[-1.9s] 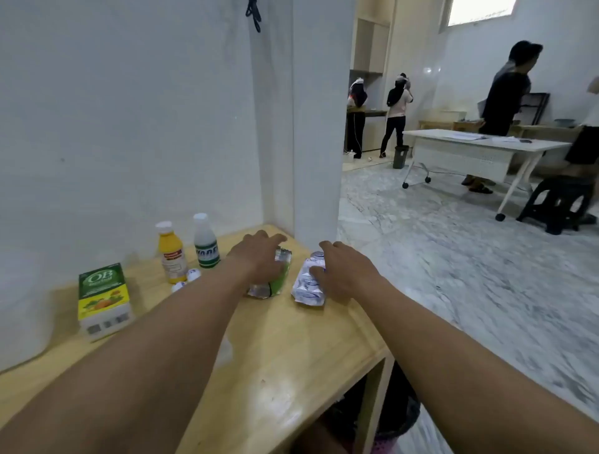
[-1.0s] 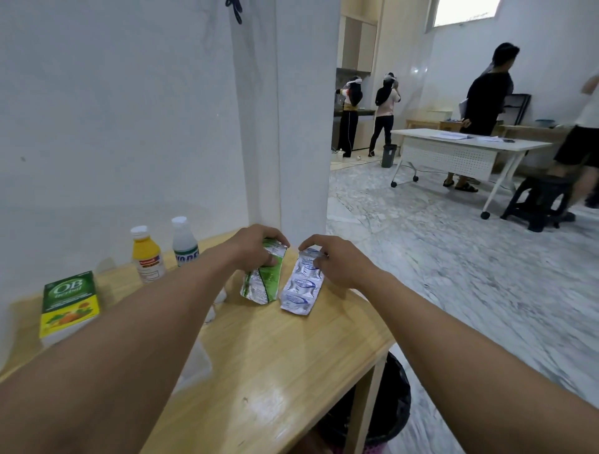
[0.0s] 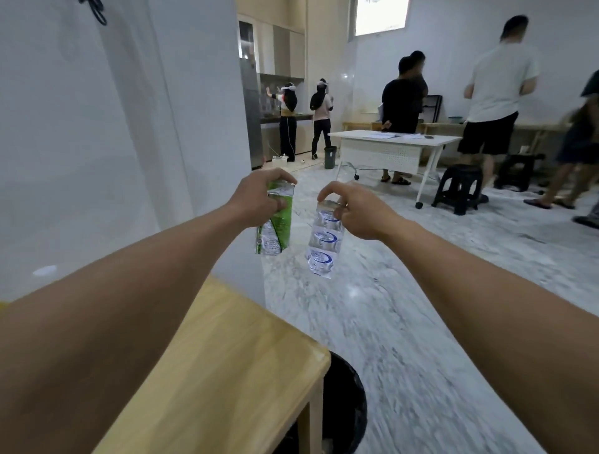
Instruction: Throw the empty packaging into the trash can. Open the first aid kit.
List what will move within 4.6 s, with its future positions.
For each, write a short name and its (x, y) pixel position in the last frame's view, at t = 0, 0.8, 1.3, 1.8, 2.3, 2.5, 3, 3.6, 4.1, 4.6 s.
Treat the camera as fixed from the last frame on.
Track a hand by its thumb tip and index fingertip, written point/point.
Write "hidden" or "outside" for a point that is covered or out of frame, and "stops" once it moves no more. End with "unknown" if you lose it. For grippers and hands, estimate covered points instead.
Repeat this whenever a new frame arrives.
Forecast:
green and silver foil packet: (275, 221) (312, 291) (302, 357) hidden hidden hidden hidden hidden hidden hidden
silver and blue pill strip: (326, 239) (336, 317) (333, 358) hidden hidden hidden hidden hidden hidden hidden
left hand: (285, 201)/(294, 183) (319, 277)/(327, 269) (307, 322)/(314, 308) (310, 281)/(306, 266) (202, 248)/(199, 223) (78, 255)/(77, 220) outside outside unknown
right hand: (343, 208)/(319, 201) (352, 301)/(332, 291) (343, 338)/(330, 326) (325, 280)/(328, 268) (240, 247)/(250, 225) (145, 248)/(165, 216) outside outside outside outside

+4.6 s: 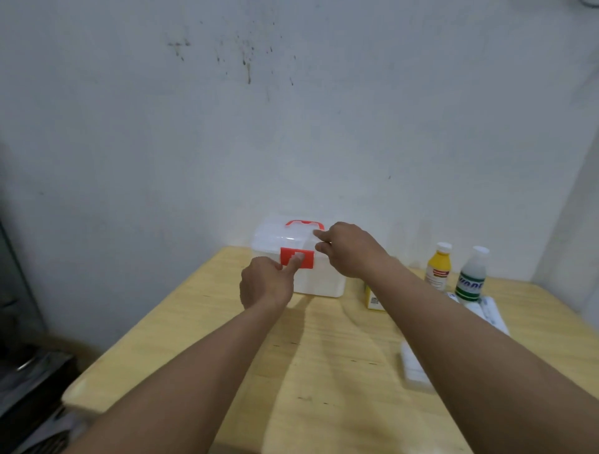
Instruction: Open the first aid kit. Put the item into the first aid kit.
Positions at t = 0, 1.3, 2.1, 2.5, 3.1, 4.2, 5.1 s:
green and yellow medicine box: (373, 298) (373, 298) (373, 298) (373, 298) (373, 298) (373, 298) (377, 273)
left hand: (298, 249)/(286, 284) (291, 234)/(257, 218) (282, 191)/(259, 189) (276, 203)/(261, 190) (276, 208)/(265, 174) (319, 234)/(309, 212) (310, 249)/(309, 233)
right hand: (320, 241)/(320, 235) (338, 246)/(328, 224) (342, 208)/(361, 209) (344, 189)/(362, 198) (345, 219)/(367, 193) (370, 236)/(378, 217) (376, 279)/(395, 270)

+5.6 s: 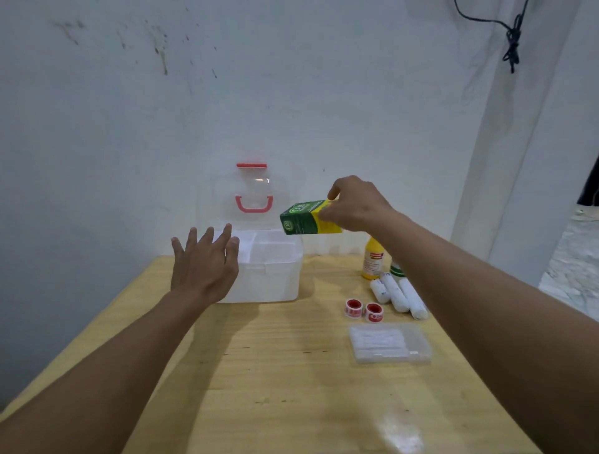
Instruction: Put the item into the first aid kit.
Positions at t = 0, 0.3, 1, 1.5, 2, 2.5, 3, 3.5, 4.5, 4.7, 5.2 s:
green and yellow medicine box: (311, 218) (287, 230) (269, 253) (262, 258) (263, 255) (263, 255) (266, 257) (266, 257) (266, 257) (266, 257) hidden
flat clear plastic case: (389, 343) (389, 343) (389, 343) (389, 343) (389, 343) (389, 343) (389, 343) (370, 348) (303, 230) (282, 239) (268, 251)
left hand: (231, 239)/(227, 224) (229, 246)/(228, 231) (228, 250)/(228, 236) (223, 246)/(225, 236) (222, 247)/(227, 238) (224, 245)/(227, 237) (250, 249)/(247, 236) (254, 254)/(248, 239) (230, 239)/(230, 224) (231, 243)/(232, 229) (225, 239)/(227, 225)
right hand: (328, 211)/(333, 203) (299, 213)/(303, 206) (277, 248)/(278, 239) (267, 237)/(269, 251) (262, 229)/(253, 242) (260, 226)/(260, 232) (308, 250)/(319, 231) (369, 341)/(377, 329) (317, 238)/(317, 215) (295, 244)/(299, 225) (268, 254)/(274, 241)

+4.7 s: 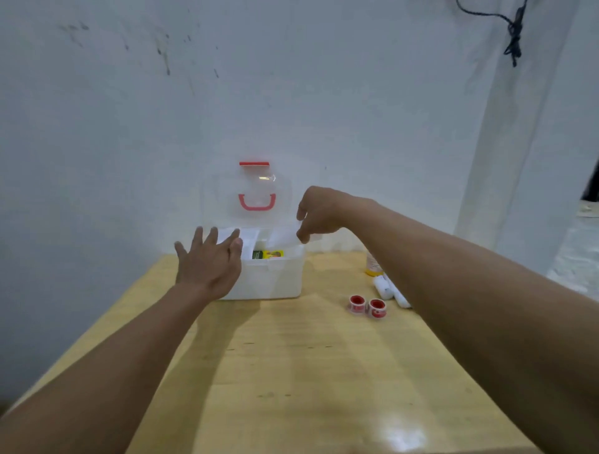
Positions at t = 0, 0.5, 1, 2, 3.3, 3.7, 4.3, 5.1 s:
flat clear plastic case: (285, 236) (272, 248) (269, 250) (283, 250) hidden hidden hidden hidden
yellow bottle with white cap: (373, 265) (373, 265) (373, 265) (373, 265) (375, 255) (329, 221) (283, 238) (290, 241)
left hand: (235, 240)/(235, 227) (228, 237)/(231, 223) (228, 241)/(232, 232) (242, 237)/(241, 226) (254, 242)/(253, 230) (240, 245)/(241, 232) (243, 245)/(246, 231) (256, 248)/(257, 234)
right hand: (299, 240)/(302, 222) (271, 251)/(277, 238) (274, 229)/(275, 237) (276, 225)/(282, 232) (376, 232)/(375, 229) (335, 193)/(334, 189) (285, 212)/(280, 204) (335, 213)/(337, 206)

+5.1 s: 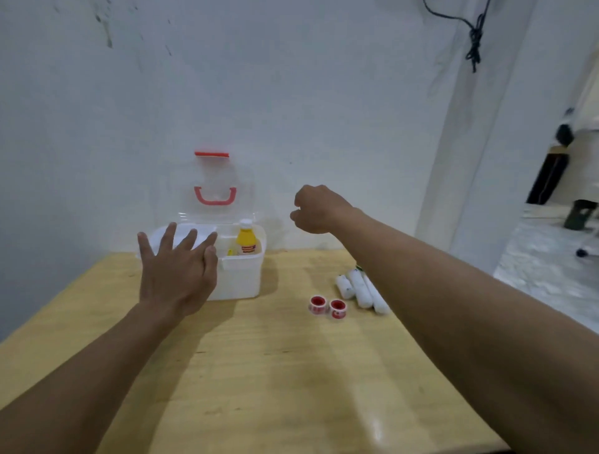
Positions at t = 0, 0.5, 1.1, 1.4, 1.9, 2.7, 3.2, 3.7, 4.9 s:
white bottle with green label: hidden (370, 255) (319, 215) (261, 214) (239, 241) stops
pair of white gauze rolls: (378, 297) (378, 297) (378, 297) (378, 297) (378, 297) (378, 297) (378, 297) (387, 300) (249, 231)
left hand: (209, 247)/(211, 231) (209, 247)/(212, 230) (191, 241)/(192, 225) (190, 243)/(194, 230) (189, 243)/(195, 231) (204, 243)/(203, 234) (209, 247)/(205, 236) (208, 248)/(205, 236) (178, 246)/(181, 232)
right hand: (296, 211)/(299, 203) (370, 241)/(370, 236) (324, 189)/(319, 180) (268, 179)/(263, 169) (241, 225)/(237, 214) (268, 208)/(271, 211) (359, 254)/(361, 246) (381, 290)/(387, 290) (247, 236)/(237, 219)

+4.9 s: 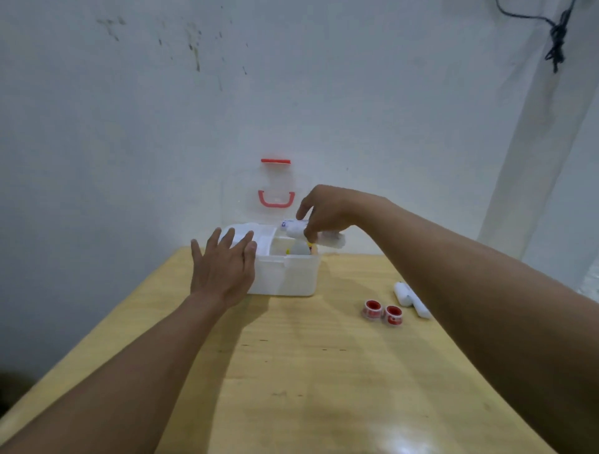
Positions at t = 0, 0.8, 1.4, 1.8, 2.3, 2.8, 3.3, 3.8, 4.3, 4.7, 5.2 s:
pair of white gauze rolls: (314, 233) (305, 249) (289, 246) (287, 249) (283, 248) hidden hidden hidden hidden hidden hidden
pair of white gauze rolls, one shorter: (410, 298) (410, 298) (410, 298) (410, 298) (410, 298) (410, 298) (410, 298) (410, 298) (414, 303) (397, 285) (292, 234)
left hand: (248, 243)/(249, 231) (249, 244)/(251, 232) (249, 244)/(251, 234) (248, 245)/(251, 237) (249, 245)/(251, 243) (248, 244)/(251, 243) (248, 246)/(252, 244) (249, 246)/(250, 242) (249, 243)/(247, 241) (248, 243)/(247, 241) (232, 237)/(236, 235)
right hand: (310, 237)/(300, 221) (294, 240)/(288, 239) (294, 247)/(309, 244) (293, 242)/(294, 247) (295, 241)/(296, 248) (290, 243)/(288, 245) (290, 243)/(294, 250) (351, 233)/(350, 243) (402, 293)/(414, 291) (393, 286)/(402, 284) (293, 242)/(290, 223)

